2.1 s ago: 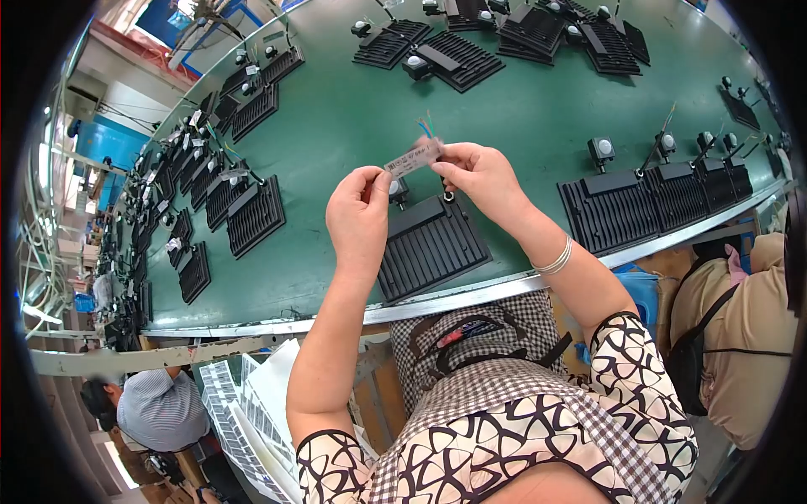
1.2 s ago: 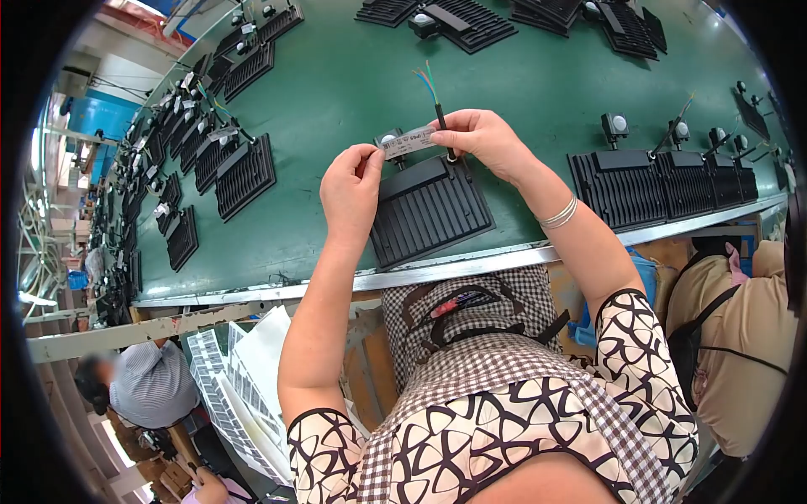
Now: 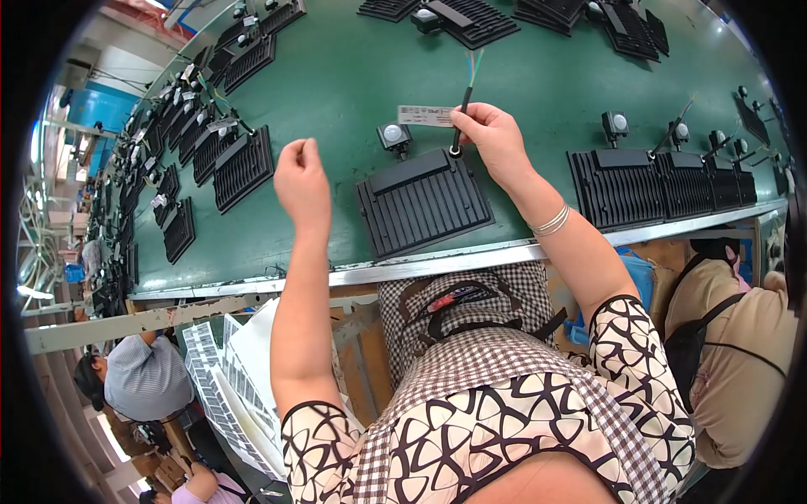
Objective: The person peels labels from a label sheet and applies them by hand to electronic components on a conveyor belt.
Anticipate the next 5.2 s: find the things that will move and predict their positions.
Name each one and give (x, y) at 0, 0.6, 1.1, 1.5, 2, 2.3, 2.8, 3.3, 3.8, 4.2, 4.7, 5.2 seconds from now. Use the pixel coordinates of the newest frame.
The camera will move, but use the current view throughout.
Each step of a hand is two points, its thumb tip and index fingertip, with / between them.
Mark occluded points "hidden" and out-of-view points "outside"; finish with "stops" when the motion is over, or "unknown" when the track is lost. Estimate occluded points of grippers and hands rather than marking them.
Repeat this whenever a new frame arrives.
black floodlight with sensor: (425, 203) (425, 200) (400, 174) (294, 131) (234, 159) stops
black floodlight with sensor: (615, 188) (615, 188) (615, 188) (615, 188) (615, 188) (615, 188) (620, 185) (550, 177) (425, 183) (411, 179) stops
black floodlight with sensor: (683, 186) (683, 186) (683, 186) (683, 186) (683, 186) (683, 186) (678, 186) (636, 175) (536, 171) (523, 164) stops
black floodlight with sensor: (723, 185) (723, 185) (723, 185) (723, 185) (723, 185) (723, 185) (726, 178) (698, 173) (619, 173) (615, 165) stops
black floodlight with sensor: (745, 186) (745, 186) (745, 186) (745, 186) (745, 186) (745, 186) (745, 182) (733, 175) (683, 169) (676, 173) stops
silver printed label: (425, 116) (413, 127) (402, 110) (402, 110) hidden hidden hidden hidden hidden hidden hidden hidden
small red-handled blade: hidden hidden hidden hidden hidden hidden hidden hidden hidden (242, 377) (269, 408) (270, 408)
left hand: (324, 142)/(326, 146) (428, 223)/(411, 205) (412, 220)/(398, 178) (298, 157)/(280, 139) (287, 160)/(287, 146) (484, 196)/(502, 186) (611, 231)/(622, 200) (536, 219)/(546, 192) (372, 225)/(372, 200) (243, 381)/(243, 373) (270, 411)/(267, 412) (268, 411)/(266, 412)
right hand: (446, 117)/(444, 114) (438, 124)/(438, 126) (448, 180)/(457, 137) (444, 214)/(437, 178) (475, 197)/(474, 180) (701, 177)/(700, 172) (732, 172)/(744, 178) (711, 160)/(721, 169) (663, 162)/(681, 159) (367, 343)/(352, 337) (305, 418)/(280, 407) unknown

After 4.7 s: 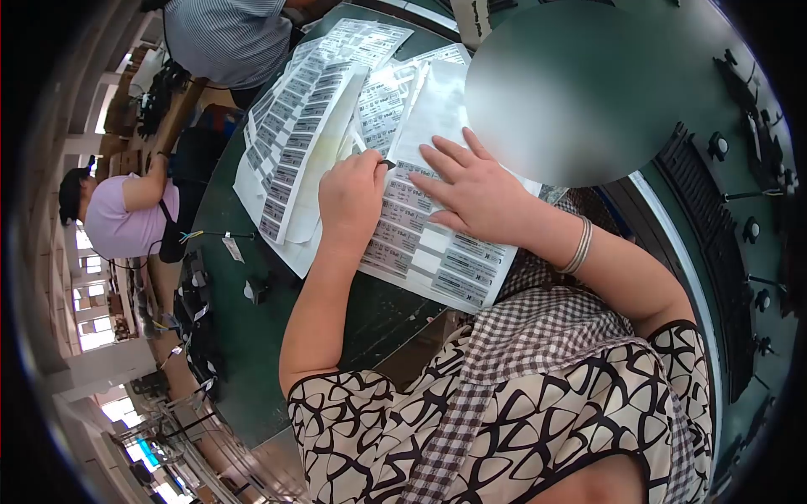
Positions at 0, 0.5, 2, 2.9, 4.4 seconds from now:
silver printed label: (406, 174) (406, 174) (496, 158) (595, 240) (593, 237)
small red-handled blade: (386, 164) (387, 164) (484, 146) (646, 215) hidden
left hand: (383, 166)/(377, 165) (381, 164)/(375, 164) (514, 157)/(500, 145) (642, 223)/(642, 211) (635, 211)/(631, 200)

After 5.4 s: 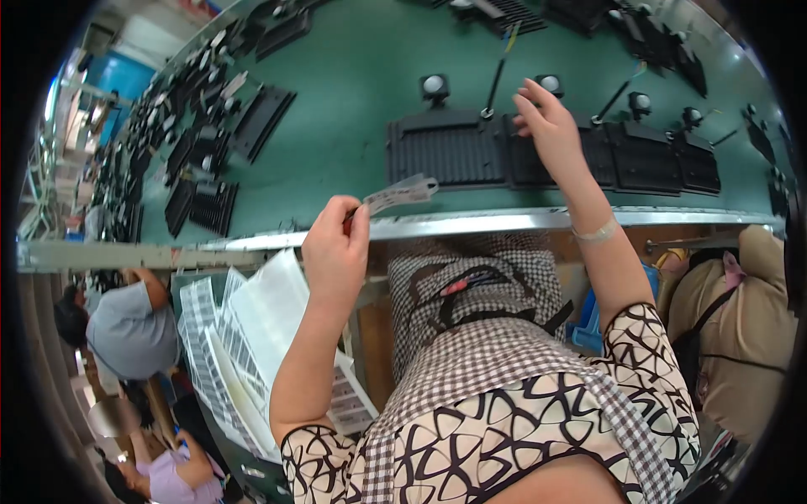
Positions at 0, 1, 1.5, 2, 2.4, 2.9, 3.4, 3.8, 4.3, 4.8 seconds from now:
black floodlight with sensor: (446, 150) (446, 150) (446, 150) (446, 150) (446, 150) (446, 150) (446, 150) (430, 151) (318, 79) (318, 79)
silver printed label: (398, 194) (432, 53) (445, 43) (463, 76) (462, 86) (453, 88) (461, 84) (445, 82) (328, 19) hidden
left hand: (363, 210)/(356, 214) (403, 56)/(400, 68) (421, 39)/(411, 50) (446, 72)/(435, 78) (437, 83)/(427, 89) (428, 84)/(419, 91) (371, 88)/(364, 98) (445, 190)/(433, 154) (324, 150)/(314, 152) (253, 382)/(257, 375)
right hand: (518, 96)/(518, 83) (481, 50)/(471, 50) (481, 51)/(471, 53) (484, 84)/(477, 78) (488, 94)/(481, 81) (484, 84)/(481, 85) (489, 82)/(487, 83) (468, 82)/(468, 84) (399, 173)/(393, 164) (314, 386)/(286, 379)

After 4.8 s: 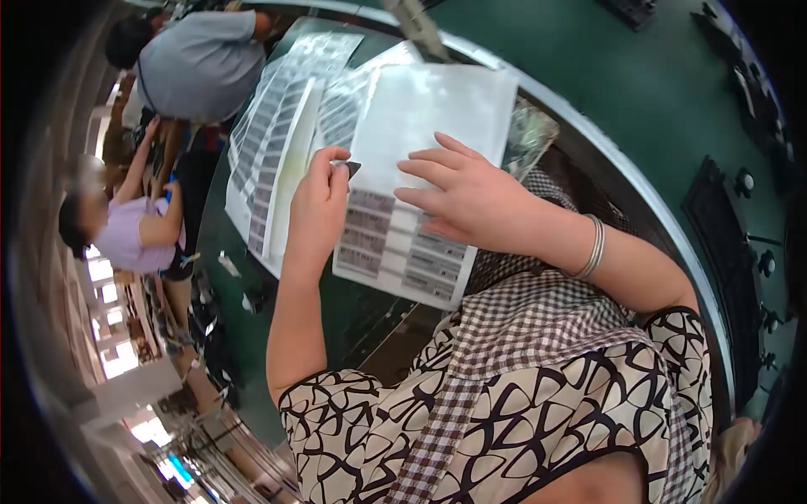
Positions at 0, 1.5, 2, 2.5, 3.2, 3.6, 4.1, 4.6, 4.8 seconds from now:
silver printed label: (372, 202) (372, 202) (408, 350) (569, 116) (603, 224) (601, 224) (599, 223) (601, 221) (605, 210)
small red-handled blade: (349, 168) (339, 193) hidden hidden (591, 191) (575, 189) (577, 185) (582, 185) hidden
left hand: (346, 166)/(353, 162) (350, 195)/(337, 197) (370, 253)/(355, 242) (555, 136)/(536, 126) (598, 201)/(591, 189) (589, 197)/(579, 184) (587, 193)/(578, 182) (591, 192)/(587, 179) (591, 181)/(588, 171)
right hand: (432, 223)/(408, 192) (395, 225)/(379, 193) (404, 159)/(399, 156) (629, 158)/(575, 150) (650, 186)/(598, 162) unknown

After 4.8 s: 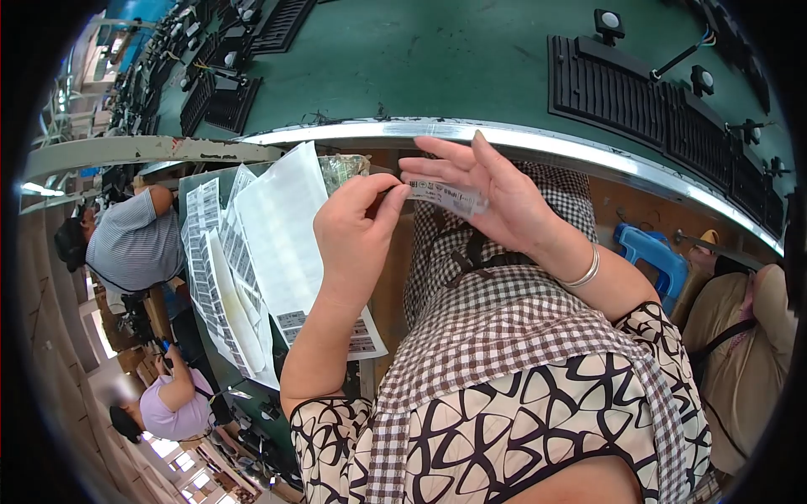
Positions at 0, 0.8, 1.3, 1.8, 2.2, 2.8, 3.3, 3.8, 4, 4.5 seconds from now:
black floodlight with sensor: (601, 86) (506, 76) (482, 74) stops
silver printed label: (444, 197) (406, 60) (412, 2) outside outside outside outside outside stops
left hand: (400, 189)/(392, 182) (367, 74)/(370, 80) (371, 20)/(373, 29) outside outside outside outside outside/(439, 2) stops
right hand: (479, 128)/(417, 145) (516, 81)/(534, 40) outside outside outside outside (521, 13)/outside (505, 5)/(501, 1) (502, 4)/(503, 2) (508, 3)/(508, 3)

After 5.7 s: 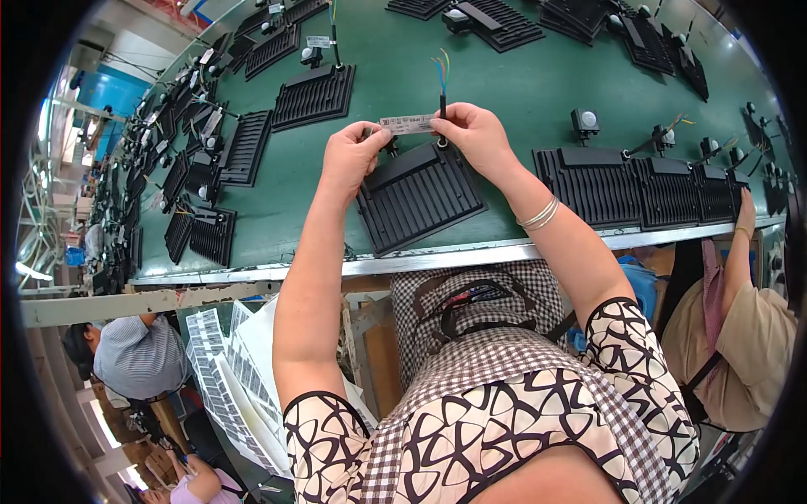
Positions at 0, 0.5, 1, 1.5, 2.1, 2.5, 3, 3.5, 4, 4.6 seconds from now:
black floodlight with sensor: (420, 197) (416, 191) (305, 165) (300, 181) stops
silver printed label: (407, 125) (308, 123) (308, 123) (308, 123) hidden hidden hidden hidden hidden hidden
small red-handled blade: hidden hidden hidden (324, 272) (272, 341) (281, 432) (293, 419) stops
white label sheet: (258, 346) (258, 346) (258, 346) (258, 346) (258, 346) (258, 346) (300, 391) (305, 375) stops
left hand: (389, 132)/(386, 132) (420, 231)/(399, 199) (315, 205)/(291, 182) (319, 250)/(327, 249) (265, 338)/(267, 324) (283, 433)/(277, 427) (293, 423)/(289, 422) (290, 418)/(287, 418) stops
right hand: (432, 122)/(431, 120) (451, 181)/(468, 134) (372, 217)/(361, 177) (629, 190)/(651, 176) (587, 163)/(623, 142) (370, 389)/(338, 377) (346, 403)/(316, 391) (330, 420)/(302, 409) stops

